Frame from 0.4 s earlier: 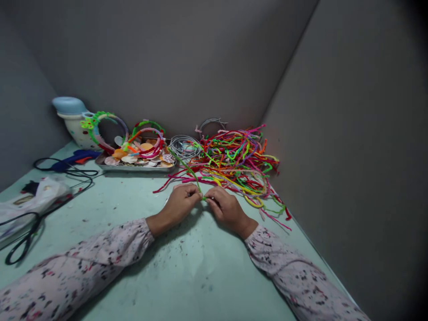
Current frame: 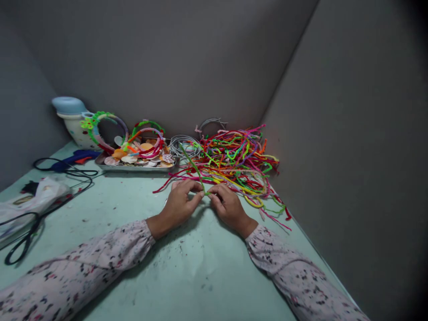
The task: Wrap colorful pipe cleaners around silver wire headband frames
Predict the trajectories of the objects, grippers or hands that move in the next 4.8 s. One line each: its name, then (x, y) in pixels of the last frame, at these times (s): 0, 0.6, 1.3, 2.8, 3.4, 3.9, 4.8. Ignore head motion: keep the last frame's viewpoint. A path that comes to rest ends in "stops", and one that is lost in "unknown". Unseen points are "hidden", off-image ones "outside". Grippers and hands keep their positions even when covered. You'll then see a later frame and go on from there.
green pipe cleaner: (200, 177) (199, 177) (197, 183) (205, 193) stops

